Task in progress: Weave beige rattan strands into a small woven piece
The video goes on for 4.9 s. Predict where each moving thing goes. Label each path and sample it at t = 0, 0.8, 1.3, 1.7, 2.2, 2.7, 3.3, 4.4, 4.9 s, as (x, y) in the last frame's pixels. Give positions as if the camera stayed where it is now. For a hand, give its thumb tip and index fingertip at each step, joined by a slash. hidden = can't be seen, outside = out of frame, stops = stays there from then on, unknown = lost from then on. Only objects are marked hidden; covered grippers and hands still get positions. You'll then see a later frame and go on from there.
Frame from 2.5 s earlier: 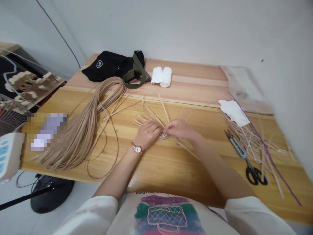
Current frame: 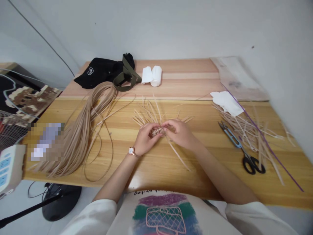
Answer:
small woven beige rattan piece with loose strands: (157, 131) (159, 138) (164, 142) (158, 142) (157, 142) (158, 143) (159, 143) (161, 141) (157, 140)
left hand: (163, 134)/(161, 127) (167, 145)/(162, 134) (159, 136)/(160, 134) (150, 124)/(158, 135) (171, 142)/(163, 140) (169, 143)/(165, 145) (170, 146)/(169, 143) (171, 149)/(164, 137) (168, 147)/(162, 138)
right hand: (165, 129)/(161, 127) (169, 137)/(166, 136) (171, 134)/(166, 138) (168, 135)/(163, 139) (169, 142)/(166, 144) (168, 136)/(170, 144) (172, 119)/(175, 130) (168, 137)/(168, 137) (173, 137)/(165, 141)

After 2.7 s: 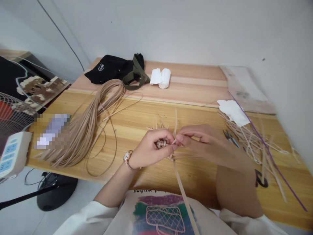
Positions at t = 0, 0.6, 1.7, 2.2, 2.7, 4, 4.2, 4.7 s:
left hand: (176, 146)/(172, 148) (178, 150)/(176, 146) (178, 153)/(172, 140) (175, 151)/(169, 141) (174, 143)/(171, 139) (168, 134)/(166, 140) (167, 133)/(165, 138) (172, 158)/(167, 130)
right hand: (176, 139)/(177, 148) (181, 123)/(182, 134) (176, 141)/(175, 141) (181, 141)/(172, 144) (183, 139)/(170, 143) (181, 148)/(170, 146) (178, 147)/(170, 146) (174, 144)/(172, 143)

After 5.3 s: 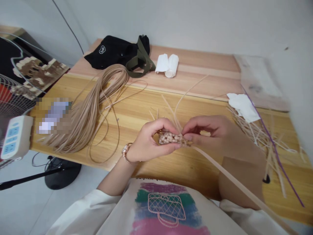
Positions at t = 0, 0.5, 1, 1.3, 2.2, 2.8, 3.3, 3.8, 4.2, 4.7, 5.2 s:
small woven beige rattan piece with loose strands: (172, 138) (171, 137) (170, 139) (171, 144) (171, 147) (169, 147) (166, 141) (172, 141) (178, 146) (171, 142) (169, 142)
left hand: (181, 147)/(177, 136) (180, 146)/(175, 134) (181, 139)/(177, 132) (184, 132)/(176, 132) (177, 123)/(171, 127) (177, 124)/(170, 128) (171, 120)/(165, 124) (177, 139)/(171, 120) (180, 144)/(179, 122) (172, 122)/(175, 128) (174, 121)/(179, 122)
right hand: (184, 137)/(183, 138) (185, 143)/(182, 139) (183, 140)/(180, 140) (182, 144)/(180, 145) (184, 145)/(178, 150) (176, 145)/(177, 150) (179, 139)/(170, 141) (182, 132)/(174, 136) (188, 127)/(179, 131) (179, 134)/(178, 142) (169, 137)/(171, 139)

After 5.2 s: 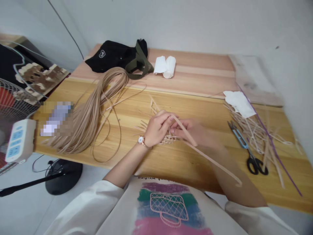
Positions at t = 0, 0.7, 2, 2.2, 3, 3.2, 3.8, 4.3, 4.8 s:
small woven beige rattan piece with loose strands: (169, 138) (166, 148) (162, 157) (161, 158) (163, 146) (162, 145) (162, 147) (167, 158) (170, 162)
left hand: (174, 117)/(179, 119) (175, 128)/(174, 130) (173, 140)/(167, 140) (172, 140)/(165, 140) (163, 149)/(160, 143) (163, 148)/(162, 142) (164, 149)/(164, 146) (169, 162)/(170, 158) (173, 165)/(176, 164)
right hand: (169, 133)/(171, 135) (169, 147)/(171, 148) (162, 155)/(169, 157) (163, 156)/(171, 158) (166, 144)/(169, 151) (166, 143)/(168, 150) (171, 145)/(165, 146) (169, 151)/(170, 151) (171, 148)/(172, 148)

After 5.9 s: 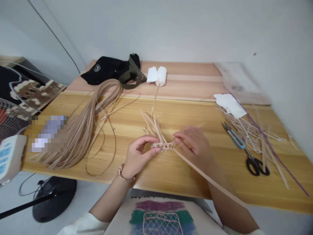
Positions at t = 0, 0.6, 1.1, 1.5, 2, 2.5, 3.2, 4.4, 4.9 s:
small woven beige rattan piece with loose strands: (163, 146) (163, 140) (168, 144) (172, 138) (174, 134) (171, 134) (172, 148) stops
left hand: (160, 150)/(157, 142) (163, 141)/(161, 137) (162, 148)/(164, 144) (174, 137)/(170, 138) (175, 137)/(175, 137) (176, 140)/(175, 139) (180, 141)/(178, 142) (179, 144)/(176, 137) (179, 143)/(176, 138)
right hand: (178, 140)/(174, 139) (173, 156)/(169, 154) (179, 143)/(177, 139) (178, 147)/(177, 145) (185, 128)/(182, 130) (167, 128)/(173, 131) (187, 133)/(185, 133) (177, 153)/(170, 140) (184, 144)/(178, 147)

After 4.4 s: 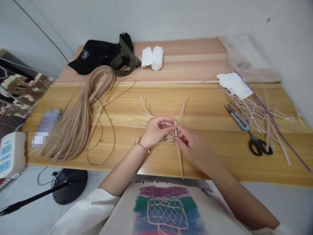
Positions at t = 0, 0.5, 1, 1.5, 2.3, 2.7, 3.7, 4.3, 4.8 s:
small woven beige rattan piece with loose strands: (172, 136) (172, 134) (174, 127) (172, 130) (172, 130) (164, 124) (165, 127) stops
left hand: (179, 129)/(175, 123) (178, 129)/(176, 124) (179, 132)/(179, 131) (178, 137)/(180, 138) (174, 134)/(177, 135) (166, 125)/(167, 124) (164, 128)/(166, 120) (170, 128)/(171, 128) (170, 128)/(167, 126)
right hand: (177, 139)/(170, 126) (184, 129)/(178, 133) (183, 132)/(181, 137) (172, 136)/(174, 136) (169, 132)/(169, 133) (164, 120)/(168, 125) (170, 118)/(171, 117) (172, 120)/(173, 119) (173, 117)/(176, 119)

